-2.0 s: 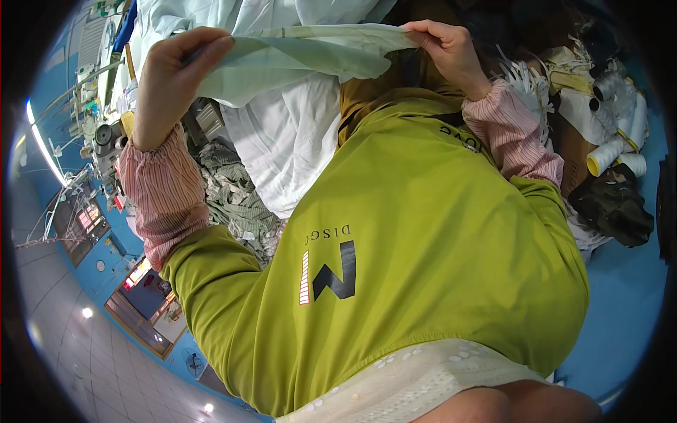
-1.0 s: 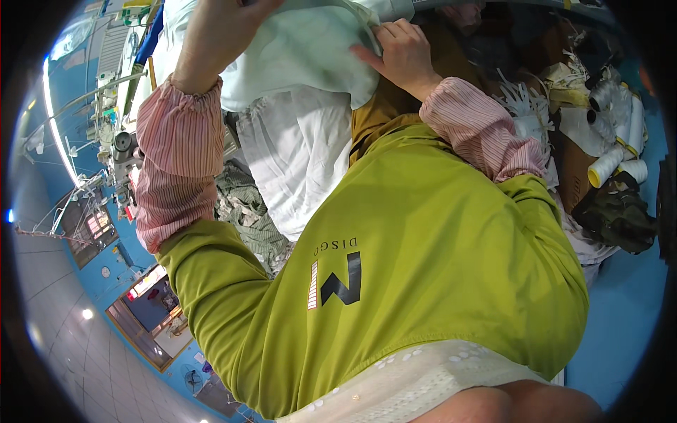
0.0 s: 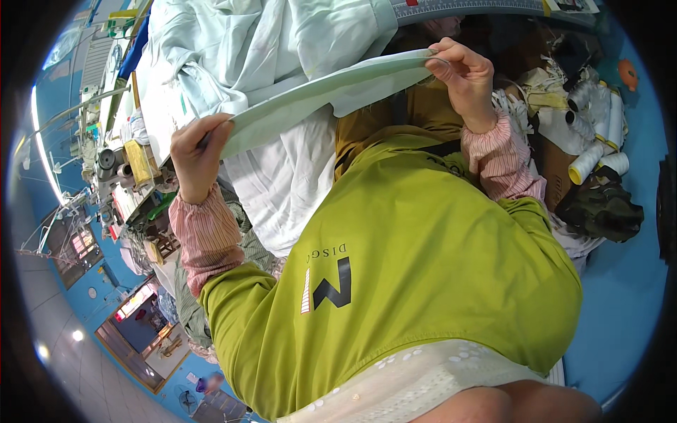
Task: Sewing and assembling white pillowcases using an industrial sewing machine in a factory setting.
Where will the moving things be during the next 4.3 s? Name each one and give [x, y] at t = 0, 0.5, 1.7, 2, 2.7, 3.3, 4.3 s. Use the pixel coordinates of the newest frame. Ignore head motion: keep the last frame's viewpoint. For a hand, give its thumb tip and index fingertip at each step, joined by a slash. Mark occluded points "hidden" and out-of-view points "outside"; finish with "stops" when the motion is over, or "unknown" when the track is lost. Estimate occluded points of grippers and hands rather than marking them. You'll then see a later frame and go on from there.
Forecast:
pale mint-white pillowcase: [323, 93] [312, 113] [298, 116] [280, 118] [296, 192] [285, 188] [262, 166]
left hand: [225, 123]/[226, 118] [241, 148]/[232, 141] [336, 148]/[330, 121] [355, 151]/[345, 140] [319, 209]/[313, 215] [301, 206]/[297, 209] [288, 187]/[275, 187]
right hand: [428, 68]/[428, 61] [445, 76]/[448, 65] [354, 138]/[338, 121] [342, 145]/[325, 129] [360, 233]/[354, 245] [336, 226]/[328, 229] [303, 188]/[294, 184]

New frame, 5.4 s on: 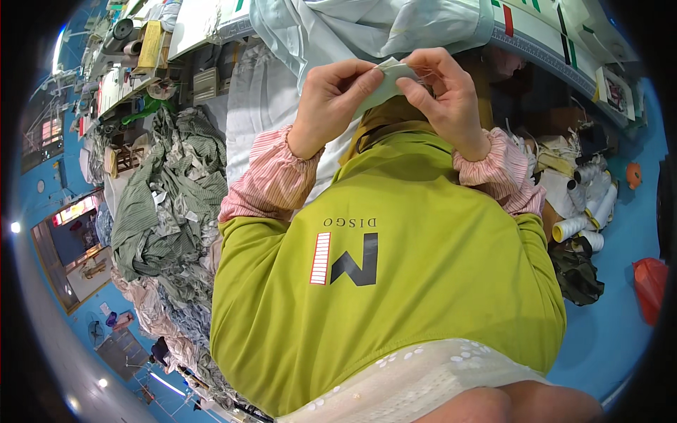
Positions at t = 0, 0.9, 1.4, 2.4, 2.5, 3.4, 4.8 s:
pale mint-white pillowcase: [354, 44] [358, 51] [412, 77] [382, 65] [389, 62] [225, 57] [196, 64]
left hand: [377, 74]/[379, 74] [394, 111]/[397, 87] [340, 73]/[342, 66] [282, 52]/[285, 43] [332, 49]/[338, 29] [55, 118]/[52, 104] [66, 239]/[59, 244]
right hand: [399, 82]/[399, 70] [434, 80]/[435, 72] [548, 102]/[549, 96] [485, 65]/[493, 59] [461, 61]/[468, 52] [546, 110]/[551, 80] outside

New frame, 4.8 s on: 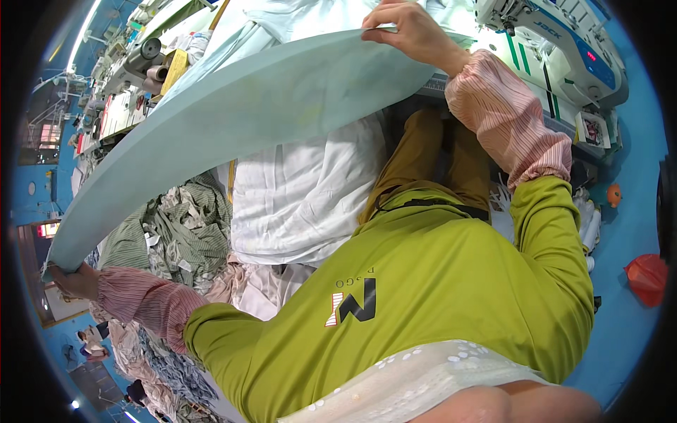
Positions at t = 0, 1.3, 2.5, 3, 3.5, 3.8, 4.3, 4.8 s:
pale mint-white pillowcase: [249, 106] [455, 104] [445, 74] [424, 64] [369, 36] [348, 77] [297, 93] [299, 110]
left hand: [60, 253]/[52, 256] [450, 85]/[458, 78] [444, 34]/[449, 32] [432, 3]/outside outside [60, 191]/[58, 178] [91, 194]/[90, 188] [119, 187]/[108, 184]
right hand: [364, 40]/[368, 33] [464, 191]/[472, 189] [474, 106]/[484, 108] [475, 74]/[478, 73] [474, 62]/[478, 62] [466, 55]/[471, 53] [349, 109]/[343, 93] [399, 55]/[403, 48]

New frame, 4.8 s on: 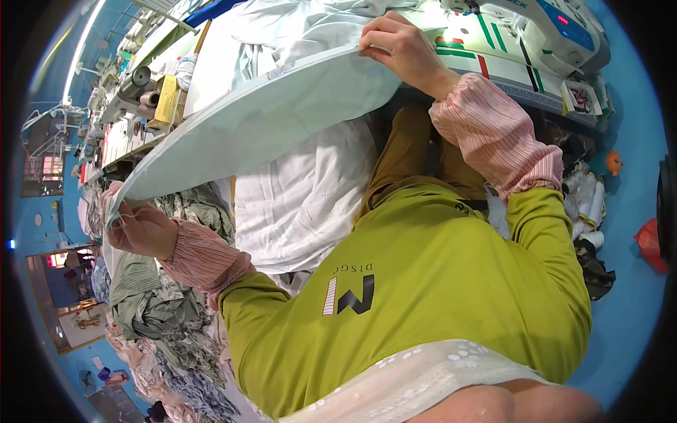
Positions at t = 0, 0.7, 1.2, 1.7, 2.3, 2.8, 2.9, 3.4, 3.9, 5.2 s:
pale mint-white pillowcase: [270, 116] [374, 84] [418, 88] [412, 70] [401, 53] [391, 32] [390, 32] [389, 70] [398, 65] [384, 43]
left hand: [118, 203]/[109, 200] [142, 191]/[141, 191] [371, 65]/[375, 59] [372, 42]/[376, 35] [366, 15]/[370, 10] outside outside [431, 140]/[446, 130] [424, 118]/[430, 107] [432, 66]/[440, 63]
right hand: [362, 52]/[364, 44] [453, 105]/[457, 100] [466, 157]/[466, 151] [465, 119]/[465, 110] [459, 70]/[458, 63] [450, 41]/[450, 38] [451, 41]/[451, 39] [457, 59]/[457, 46] [462, 97]/[469, 82] [460, 98]/[462, 91]

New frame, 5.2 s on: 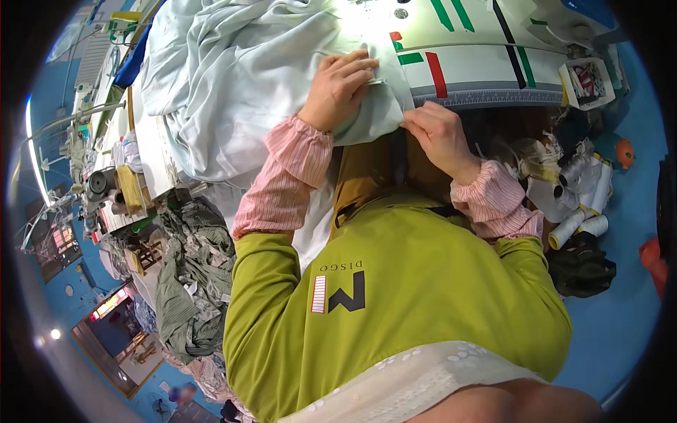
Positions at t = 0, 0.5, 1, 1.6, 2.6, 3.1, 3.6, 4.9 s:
pale mint-white pillowcase: [286, 85] [263, 60] [310, 106] [319, 105] [339, 87] [373, 90] [374, 70] [360, 61]
left hand: [362, 84]/[370, 78] [350, 34]/[351, 28] [390, 126]/[397, 121] [391, 123]/[400, 114] [380, 147]/[380, 131] [391, 151]/[398, 136] [388, 147]/[399, 137] [446, 142]/[455, 130]
right hand: [406, 125]/[407, 117] [386, 68]/[386, 58] [395, 69]/[383, 60] [412, 77]/[392, 64] [572, 86]/[574, 77] [611, 79]/[612, 77] [609, 53]/[607, 55] [612, 63]/[613, 57]

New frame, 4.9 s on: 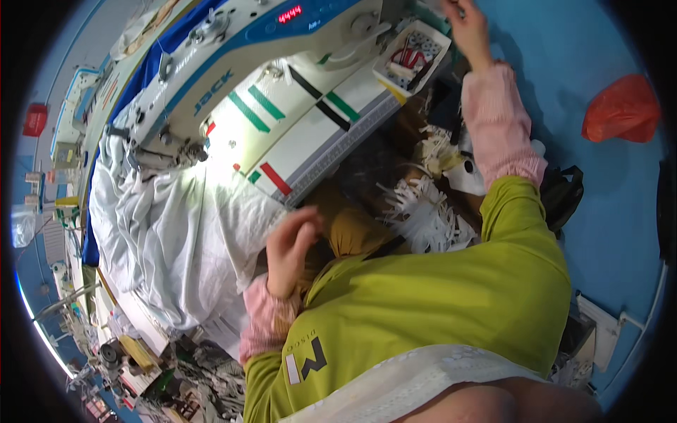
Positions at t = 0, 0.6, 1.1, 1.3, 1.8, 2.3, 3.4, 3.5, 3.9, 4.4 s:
small translucent white sheet: hidden [313, 134] [284, 138] [277, 142] [276, 143] [276, 143] [280, 146] [281, 145] [278, 153] [281, 142]
red and black pen: hidden hidden [416, 34] [368, 90] [302, 139] [303, 143] [305, 124] [305, 127] [303, 134] [304, 138]
left hand: [309, 224]/[313, 209] [294, 137]/[296, 124] [278, 154]/[265, 130] [280, 167]/[278, 156] [284, 169]/[283, 162] [288, 175]/[283, 164] [272, 145]/[266, 147] [273, 144]/[267, 145] [246, 150]/[239, 147] [281, 155]/[278, 154]
right hand: [435, 11]/[431, 4] [422, 49]/[408, 41] [436, 45]/[432, 32] [362, 101]/[361, 95] [291, 144]/[292, 142] [294, 145]/[296, 144] [306, 123]/[304, 124] [304, 125]/[302, 126] [295, 134]/[296, 135] [293, 138]/[296, 138]

